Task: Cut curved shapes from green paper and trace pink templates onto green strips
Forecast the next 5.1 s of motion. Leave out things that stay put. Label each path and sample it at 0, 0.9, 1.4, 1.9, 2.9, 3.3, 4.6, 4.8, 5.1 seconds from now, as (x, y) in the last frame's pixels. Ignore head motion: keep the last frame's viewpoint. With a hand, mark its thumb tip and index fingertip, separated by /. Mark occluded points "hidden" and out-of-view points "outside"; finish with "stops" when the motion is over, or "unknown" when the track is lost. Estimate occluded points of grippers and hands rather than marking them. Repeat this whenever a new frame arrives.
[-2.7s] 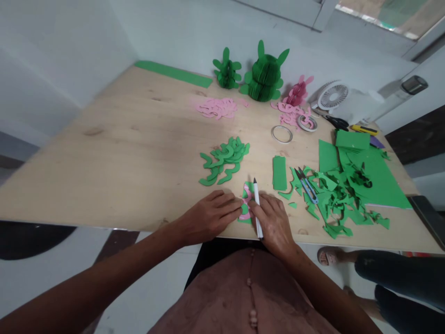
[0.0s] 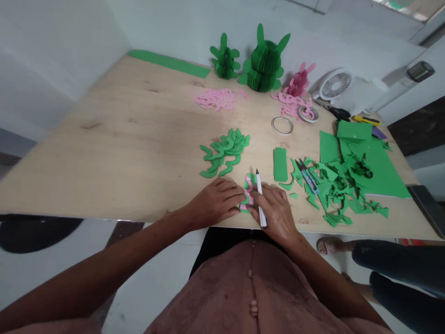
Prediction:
white pen: (261, 199) (258, 197) (257, 198) (257, 197) (257, 199) (267, 200) (255, 202) (258, 201) (276, 188)
left hand: (242, 210)/(247, 200) (242, 210)/(247, 200) (241, 210)/(246, 201) (242, 210)/(247, 198) (239, 206)/(248, 202) (236, 204)/(246, 204) (245, 196)/(252, 189) stops
right hand: (250, 206)/(248, 197) (247, 205)/(248, 195) (246, 205)/(247, 194) (246, 204)/(247, 193) (246, 204)/(246, 194) (256, 203)/(251, 195) (249, 206)/(244, 199) (254, 203)/(246, 196) (270, 190)/(263, 174)

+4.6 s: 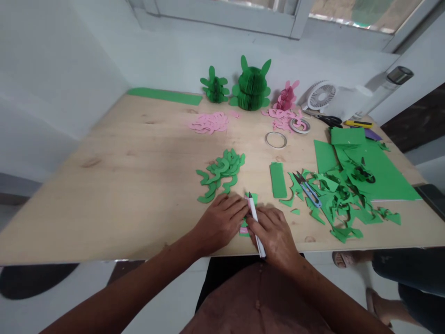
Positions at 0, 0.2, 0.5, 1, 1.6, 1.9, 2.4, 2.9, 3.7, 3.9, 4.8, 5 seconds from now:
white pen: (256, 225) (259, 224) (274, 209) (270, 204) (269, 209) (268, 211) (267, 210) (263, 218) (261, 191) (262, 182) (240, 161) (232, 150)
pink curved template: (245, 219) (246, 218) (248, 215) (248, 215) (248, 215) (248, 215) (248, 215) (250, 219) (254, 194) (254, 186) stops
small green paper rectangle: (248, 216) (248, 216) (248, 215) (248, 215) (248, 215) (248, 215) (248, 215) (250, 219) (253, 194) (254, 186) stops
pile of green curved cutouts: (220, 173) (220, 173) (220, 173) (220, 173) (220, 173) (220, 173) (220, 173) (220, 173) (220, 173) (220, 173) (214, 169) (210, 165)
left hand: (245, 220)/(251, 210) (246, 219)/(252, 210) (244, 218)/(251, 209) (243, 218)/(250, 209) (243, 218)/(250, 208) (243, 219)/(250, 209) (243, 219)/(251, 209) (245, 220)/(252, 213) (249, 195)/(254, 190) (250, 186)/(255, 181) stops
right hand: (251, 230)/(244, 222) (254, 226)/(246, 219) (268, 212)/(260, 195) (254, 198)/(252, 196) (254, 202)/(248, 194) (254, 202)/(248, 194) (254, 202)/(247, 195) (253, 210)/(243, 199) (256, 188)/(248, 179) (258, 179)/(250, 173) (229, 162)/(221, 158) (223, 148)/(216, 144)

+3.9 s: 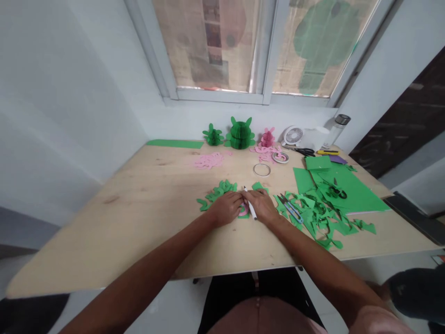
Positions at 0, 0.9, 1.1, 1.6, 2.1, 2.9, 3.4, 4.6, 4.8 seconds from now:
white pen: (250, 203) (231, 187) (224, 179) (274, 273) (259, 187) (257, 187) stops
pile of green curved cutouts: (218, 193) (211, 196) (207, 193) stops
right hand: (247, 201)/(240, 197) (222, 188)/(216, 186) (217, 178)/(212, 176) (262, 271)/(249, 250) (247, 184)/(245, 185) stops

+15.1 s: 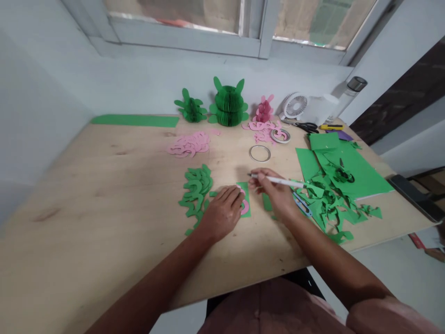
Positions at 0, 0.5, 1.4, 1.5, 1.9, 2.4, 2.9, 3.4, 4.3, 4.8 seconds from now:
white pen: (278, 181) (271, 189) (263, 188) (263, 188) (262, 188) (262, 189) stops
right hand: (259, 173)/(254, 172) (252, 189)/(253, 187) (246, 188)/(248, 190) (246, 188)/(247, 190) (245, 188)/(247, 190) (245, 189)/(247, 191) (247, 189)/(248, 192) stops

